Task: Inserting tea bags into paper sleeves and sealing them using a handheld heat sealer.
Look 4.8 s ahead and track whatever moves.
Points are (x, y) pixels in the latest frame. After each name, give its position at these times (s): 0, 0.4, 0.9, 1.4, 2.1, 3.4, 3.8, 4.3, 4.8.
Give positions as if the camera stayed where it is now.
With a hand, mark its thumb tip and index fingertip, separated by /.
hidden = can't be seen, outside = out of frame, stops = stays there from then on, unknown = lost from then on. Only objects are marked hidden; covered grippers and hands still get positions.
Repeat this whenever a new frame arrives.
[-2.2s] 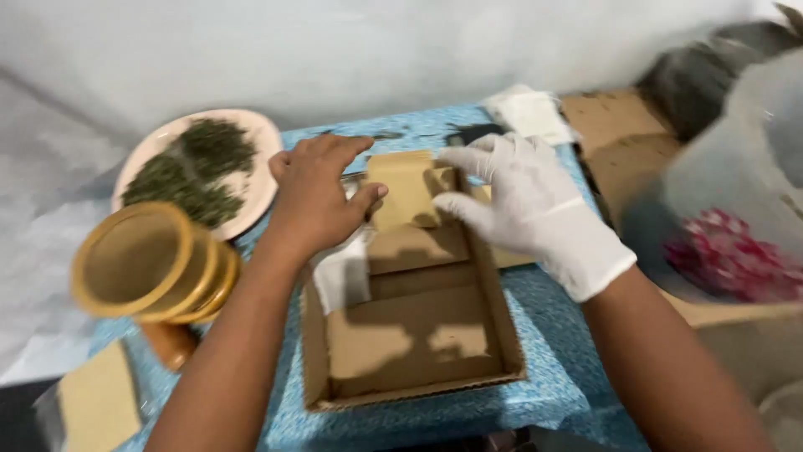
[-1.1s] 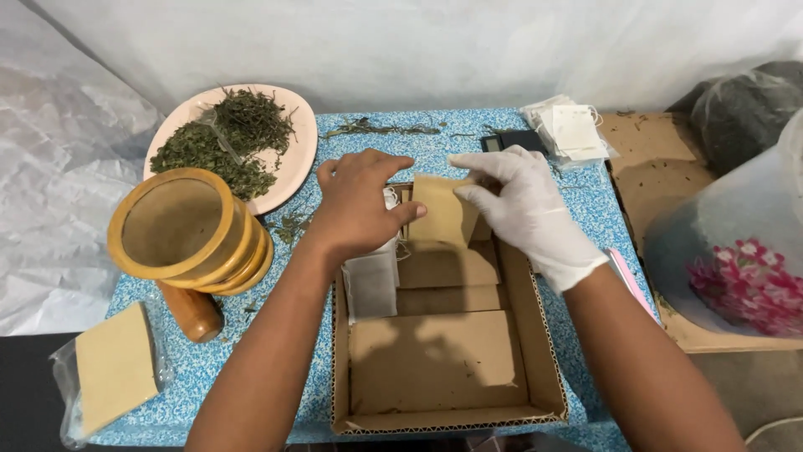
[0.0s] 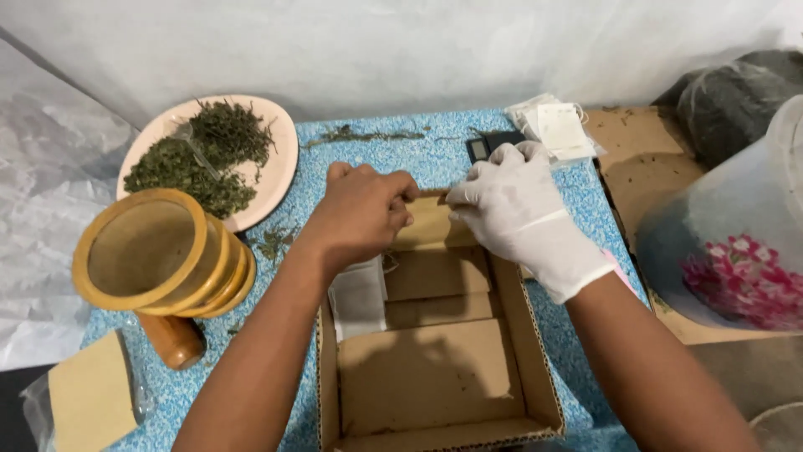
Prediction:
white tea bag: (359, 301) (359, 301) (359, 301) (359, 301) (359, 301) (359, 301) (359, 301) (366, 300) (384, 281)
left hand: (407, 216)/(411, 205) (399, 223)/(391, 203) (404, 222)/(398, 203) (387, 241)/(384, 210) (369, 269)/(364, 243) (356, 289)/(348, 263) (359, 290)/(347, 268) (353, 275)/(349, 262) (368, 261)/(364, 264)
right hand: (460, 212)/(459, 204) (462, 214)/(465, 205) (465, 214)/(466, 200) (464, 218)/(469, 200) (454, 238)/(461, 221) (414, 309)/(384, 287) (408, 319)/(382, 297) (406, 326)/(390, 303) (428, 297)/(438, 292)

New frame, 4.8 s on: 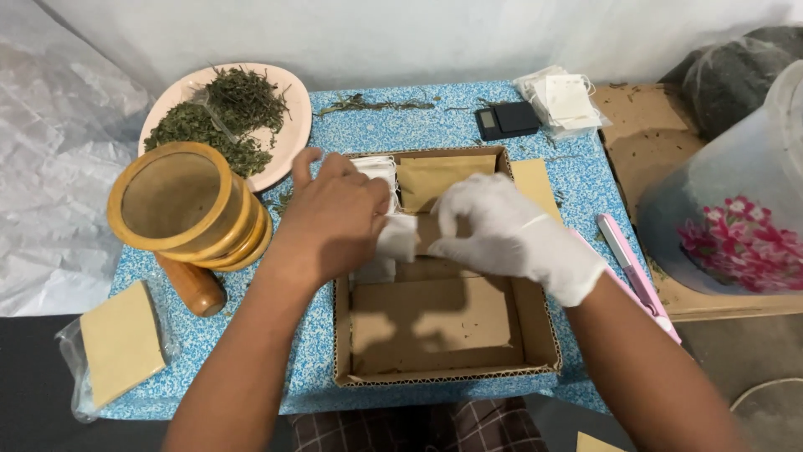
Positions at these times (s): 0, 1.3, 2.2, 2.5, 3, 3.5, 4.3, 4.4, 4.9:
white tea bag: (395, 237) (446, 197) (447, 195) (447, 195) (447, 195) (447, 195) (438, 203) (441, 203) (427, 200)
pink heat sealer: (630, 276) (630, 276) (630, 276) (630, 276) (635, 267) (557, 143) (467, 188) (467, 180) (469, 176)
left hand: (382, 216)/(377, 220) (428, 190)/(421, 161) (608, 280)/(613, 200) (603, 296)/(657, 238) (601, 271)/(637, 222) (430, 193)/(427, 175) (412, 202)/(421, 174) (420, 203)/(425, 177) (404, 181)/(404, 179)
right hand: (438, 250)/(447, 245) (460, 186)/(443, 150) (598, 241)/(628, 215) (623, 280)/(692, 232) (626, 301)/(644, 246) (540, 196)/(552, 155) (462, 213)/(443, 156) (461, 208)/(453, 145) (453, 203)/(455, 144)

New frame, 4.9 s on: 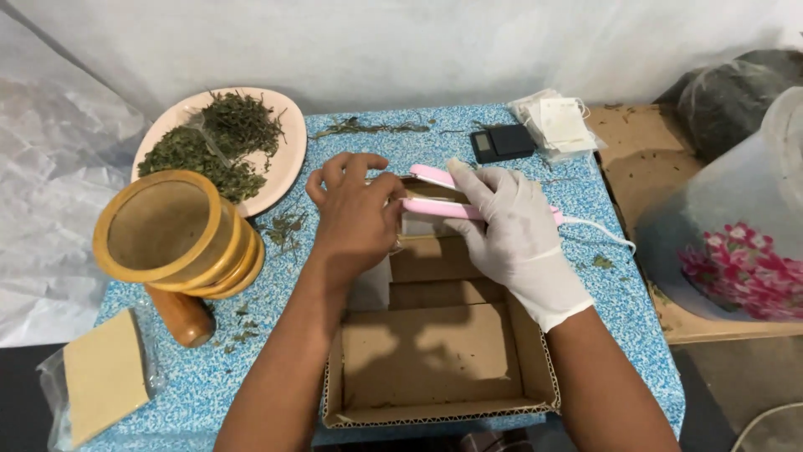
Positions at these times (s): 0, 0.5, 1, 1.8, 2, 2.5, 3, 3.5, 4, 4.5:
pink heat sealer: (464, 198) (465, 202) (462, 207) (455, 200) (449, 203) (447, 206) stops
left hand: (399, 203)/(399, 202) (402, 206)/(395, 207) (403, 204)/(398, 205) (400, 214)/(397, 211) (394, 214)/(398, 210) (402, 218)/(399, 213) (408, 219)/(401, 216) stops
right hand: (449, 225)/(450, 167) (453, 229)/(453, 172) (448, 230)/(448, 185) (444, 229)/(443, 176) (438, 228)/(429, 180) (434, 228)/(428, 184) stops

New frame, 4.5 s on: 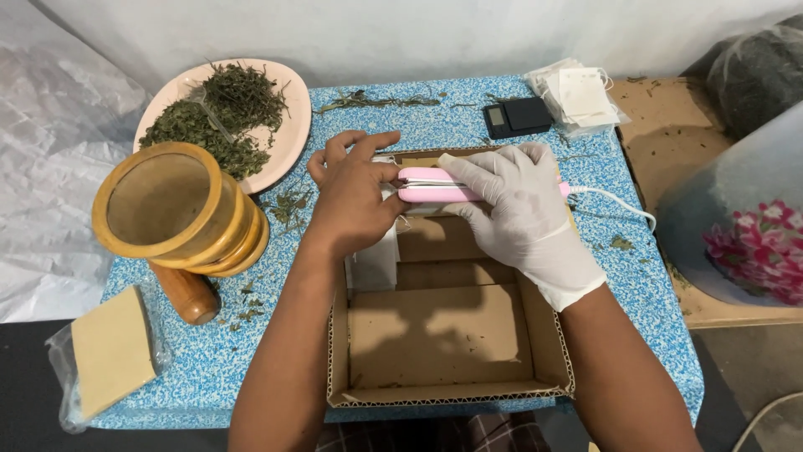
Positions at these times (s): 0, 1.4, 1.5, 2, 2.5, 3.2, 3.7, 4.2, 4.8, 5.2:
left hand: (417, 195)/(408, 193) (435, 210)/(423, 191) (436, 208)/(422, 191) (435, 206)/(422, 190) (432, 206)/(422, 190) (432, 204)/(419, 186) (430, 203)/(420, 185) (434, 195)/(422, 174) (434, 197)/(420, 180) (431, 201)/(419, 182)
right hand: (441, 210)/(440, 161) (461, 205)/(457, 156) (461, 205)/(458, 158) (459, 208)/(459, 183) (450, 205)/(460, 181) (448, 205)/(460, 176) (453, 204)/(463, 168) (450, 201)/(454, 167) stops

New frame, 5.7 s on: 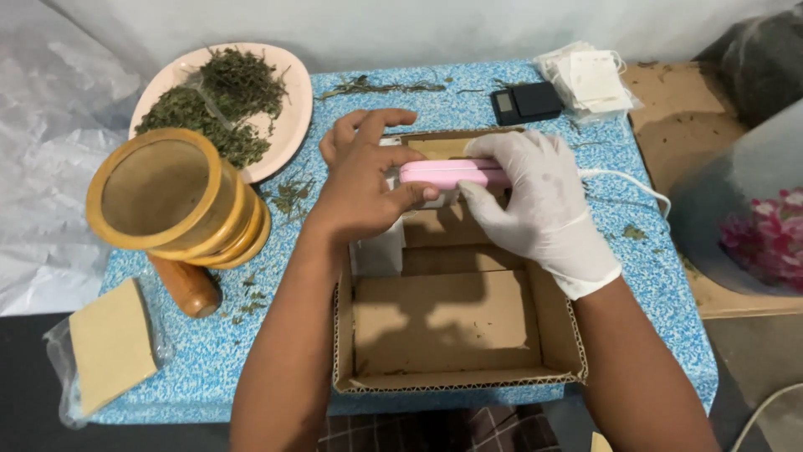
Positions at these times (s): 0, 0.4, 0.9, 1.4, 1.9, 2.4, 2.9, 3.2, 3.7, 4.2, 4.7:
right hand: (462, 191)/(469, 151) (467, 191)/(471, 157) (460, 192)/(467, 150) (463, 193)/(469, 149) (469, 190)/(469, 171) (463, 192)/(470, 151) (467, 183)/(470, 153) (468, 177)/(470, 155) (468, 181)/(477, 147) (470, 177)/(473, 154) (467, 182)/(474, 157)

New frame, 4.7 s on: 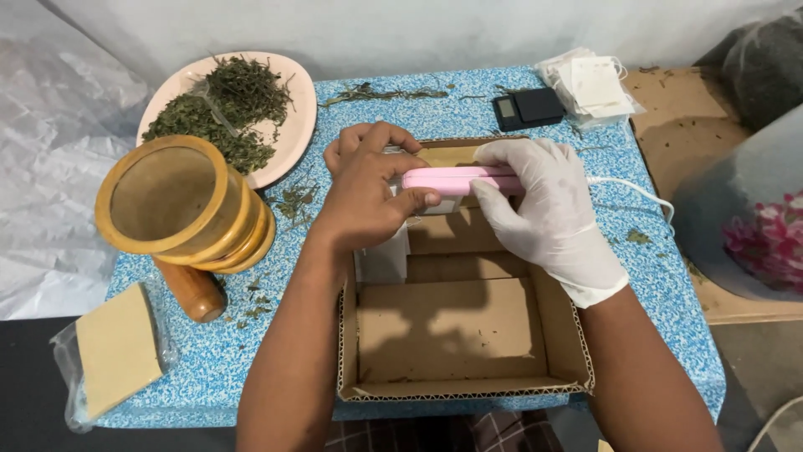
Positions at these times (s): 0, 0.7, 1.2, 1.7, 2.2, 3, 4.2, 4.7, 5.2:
pink heat sealer: (467, 181) (469, 184) (469, 183) (470, 185) (466, 186) (474, 186) (473, 189) (471, 179) (472, 165)
left hand: (442, 195)/(430, 183) (449, 200)/(436, 180) (445, 209)/(435, 178) (443, 208)/(433, 180) (443, 208)/(434, 182) (447, 213)/(434, 175) (445, 213)/(431, 179) (438, 207)/(435, 155) (449, 200)/(432, 117)
right hand: (470, 186)/(477, 161) (458, 203)/(473, 171) (460, 207)/(474, 169) (470, 196)/(474, 152) (460, 206)/(467, 164) (459, 210)/(478, 180) (457, 212)/(473, 181) (454, 208)/(474, 152) (458, 203)/(483, 134)

